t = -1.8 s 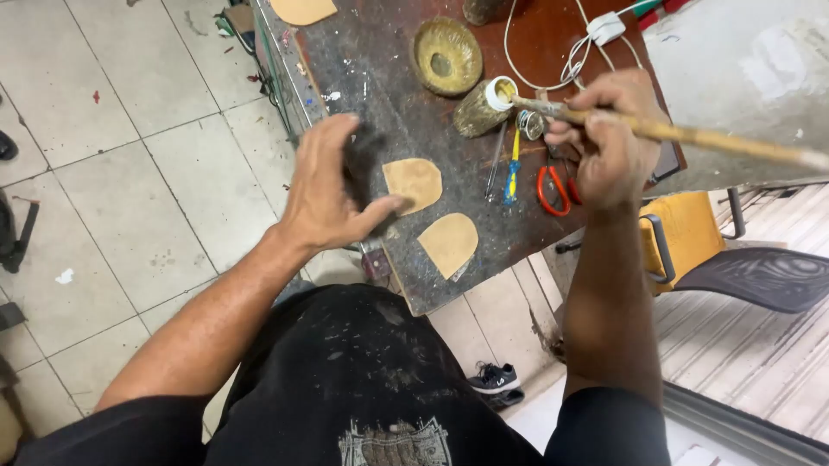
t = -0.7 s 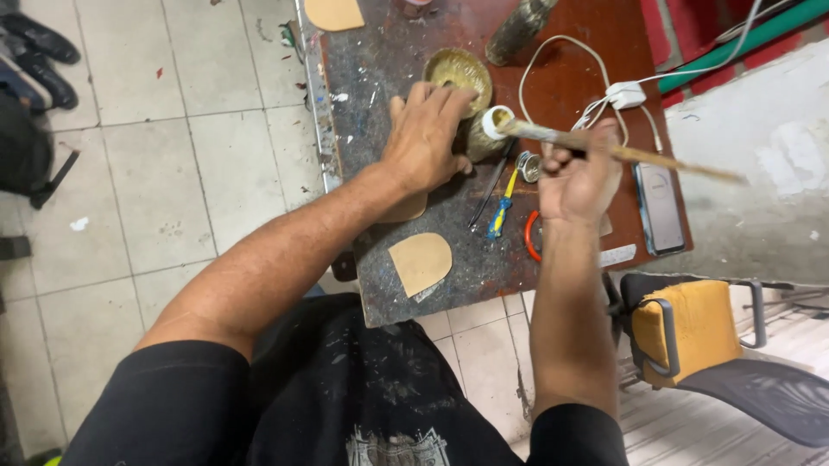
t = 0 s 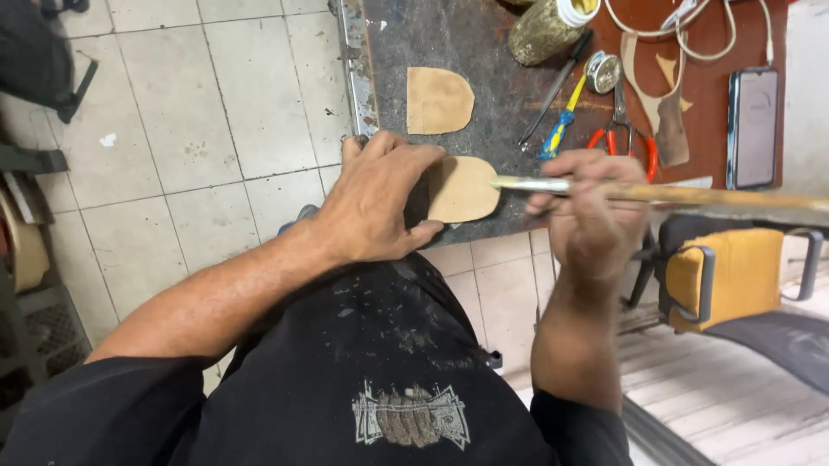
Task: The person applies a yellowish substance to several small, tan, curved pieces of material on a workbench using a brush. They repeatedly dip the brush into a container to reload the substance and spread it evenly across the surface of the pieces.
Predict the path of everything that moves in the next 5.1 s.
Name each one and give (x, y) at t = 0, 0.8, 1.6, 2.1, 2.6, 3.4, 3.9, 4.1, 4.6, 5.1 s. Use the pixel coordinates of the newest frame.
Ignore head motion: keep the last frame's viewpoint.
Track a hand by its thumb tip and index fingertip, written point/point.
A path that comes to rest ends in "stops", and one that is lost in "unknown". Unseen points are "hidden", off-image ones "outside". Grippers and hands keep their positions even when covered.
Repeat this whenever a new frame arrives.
long wooden-handled brush: (667, 195) (622, 285) (659, 294) (658, 224) (638, 220) (656, 262) (629, 277) (636, 231) (600, 322) (627, 317)
left hand: (434, 225)/(446, 154) (422, 229)/(421, 149) (430, 218)/(417, 144) (432, 222)/(415, 143) (430, 226)/(413, 142) (433, 221)/(418, 147) (428, 226)/(414, 147) (426, 233)/(413, 147) (420, 222)/(412, 149) (415, 220)/(412, 152)
right hand: (583, 181)/(597, 175) (490, 187)/(509, 202) (506, 210)/(520, 218) (505, 181)/(522, 188) (454, 174)/(464, 182) (521, 185)/(538, 194) (463, 181)/(471, 189) (476, 176)/(483, 181) (445, 229)/(459, 239) (501, 223)/(516, 236)

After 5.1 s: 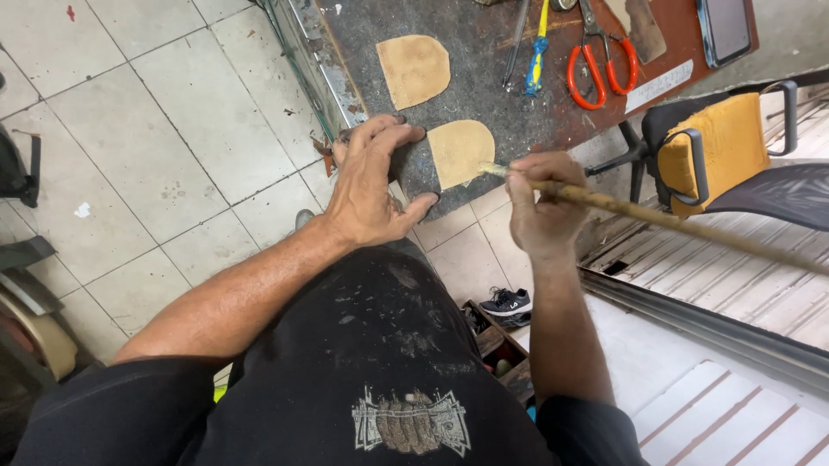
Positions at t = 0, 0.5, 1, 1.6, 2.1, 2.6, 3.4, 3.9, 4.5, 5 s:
long wooden-handled brush: (654, 217) (657, 259) (665, 169) (637, 172) (648, 147) (663, 224) outside outside (686, 136) (672, 115)
left hand: (431, 191)/(411, 127) (430, 190)/(411, 128) (431, 191)/(411, 127) (432, 192)/(411, 129) (433, 193)/(410, 129) (432, 191)/(412, 128) (516, 10)/outside outside (463, 48)/outside (431, 193)/(424, 131)
right hand: (511, 168)/(530, 176) (497, 172)/(506, 184) (513, 142)/(532, 146) (458, 133)/(466, 137) (485, 115)/(498, 119) (488, 176)/(499, 178) outside outside (526, 134)/(533, 131) (509, 116)/(526, 114)

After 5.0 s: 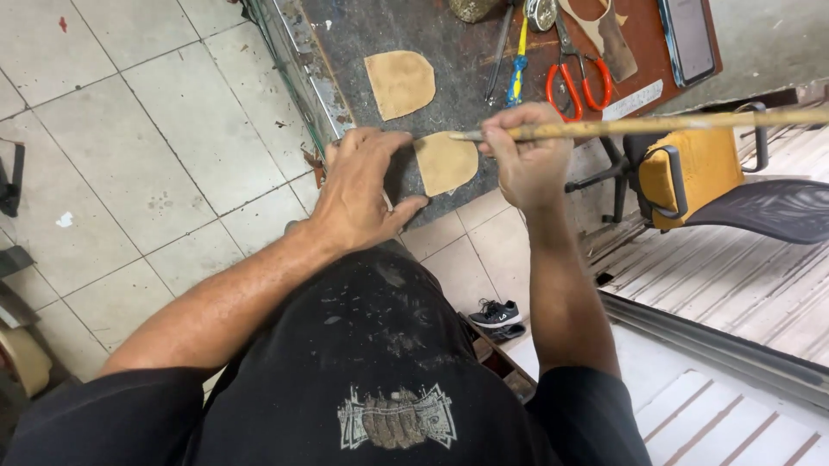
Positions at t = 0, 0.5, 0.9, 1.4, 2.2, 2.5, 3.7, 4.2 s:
long wooden-handled brush: (641, 126) (645, 155) (609, 139) (614, 162) (641, 192) (611, 204) (531, 66) (533, 53)
tan rounded leather piece: (446, 163) (446, 163) (446, 163) (446, 163) (446, 163) (446, 163) (446, 163) (459, 151)
left hand: (417, 199)/(410, 138) (415, 197)/(405, 141) (395, 191)/(384, 148) (395, 190)/(384, 149) (398, 193)/(388, 147) (390, 195)/(383, 150) (446, 205)/(457, 138) (444, 191)/(461, 128)
right hand: (491, 126)/(507, 124) (500, 122)/(515, 126) (437, 141)/(452, 143) (441, 169)/(449, 170) (494, 133)/(505, 137) (445, 185)/(455, 188) (510, 113)/(535, 93) (475, 178)/(489, 139)

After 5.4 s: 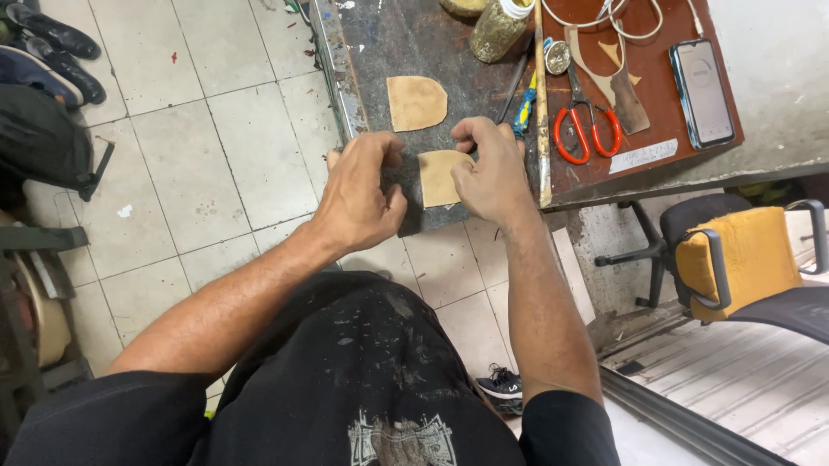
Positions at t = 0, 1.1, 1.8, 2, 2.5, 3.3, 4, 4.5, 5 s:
tan rounded leather piece: (443, 177) (454, 218) (316, 160) (240, 111) outside outside outside outside outside
tan rounded leather piece with darker patches: (416, 102) (416, 102) (416, 102) (412, 103) (413, 116) outside outside outside outside
left hand: (390, 189)/(399, 149) (431, 215)/(450, 194) (291, 167)/(289, 115) (219, 107)/(212, 64) outside outside outside outside outside
right hand: (464, 171)/(456, 140) (477, 182)/(496, 146) (436, 121)/(436, 68) (428, 115)/(425, 69) (437, 109)/(435, 102) outside outside outside outside

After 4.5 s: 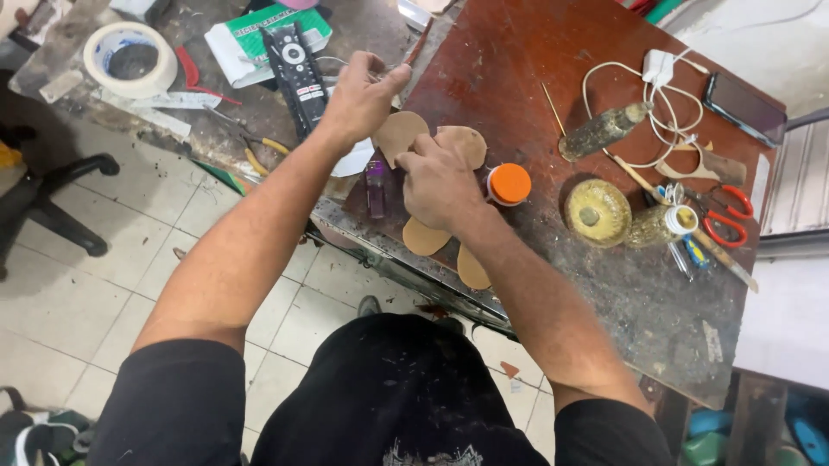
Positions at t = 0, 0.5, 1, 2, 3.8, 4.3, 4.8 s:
smooth tan rounded leather piece: (471, 269) (471, 269) (471, 269) (471, 269) (471, 269) (471, 269) (514, 296)
left hand: (405, 64)/(389, 70) (380, 85)/(367, 83) (337, 138)/(324, 126) (191, 293)/(181, 293) (434, 300)/(415, 269) (504, 284)/(452, 264) (526, 311)/(474, 301)
right hand: (412, 173)/(400, 171) (405, 173)/(402, 171) (380, 185)/(388, 158) (411, 35)/(422, 52) (511, 182)/(527, 172) outside (702, 442)/(701, 436)

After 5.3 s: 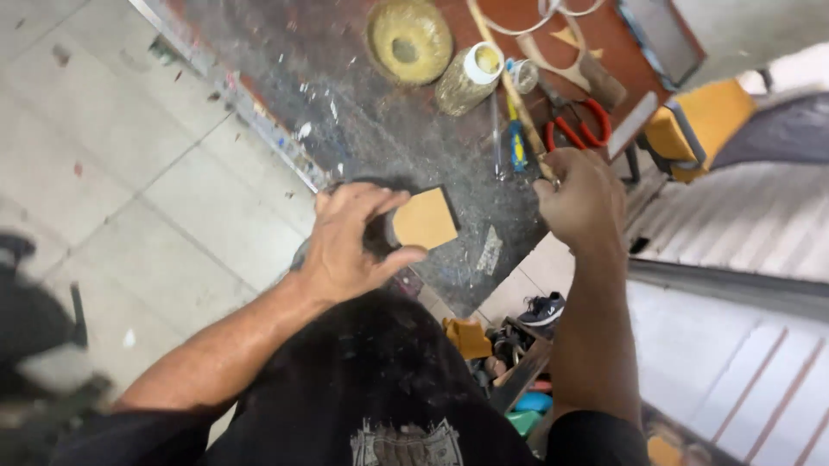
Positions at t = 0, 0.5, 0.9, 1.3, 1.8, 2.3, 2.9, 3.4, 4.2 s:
long wooden-handled brush: (514, 93) (678, 126) (759, 61) outside outside outside outside outside outside
smooth tan rounded leather piece: (424, 220) (436, 230) (435, 226) (432, 228) (438, 233) (454, 219) (446, 230) stops
left hand: (421, 252)/(388, 189) (457, 276)/(403, 204) (452, 270)/(419, 213) (431, 272)/(418, 215) (435, 236)/(418, 223) (465, 187)/(443, 177) (456, 262)/(432, 198) (472, 243)/(437, 187) (467, 252)/(436, 194)
right hand: (536, 182)/(545, 162) (627, 185)/(638, 151) (651, 72)/(644, 63) (545, 44)/(545, 17) (533, 39)/(519, 37) (513, 55)/(506, 44) outside (541, 14)/(523, 5) outside

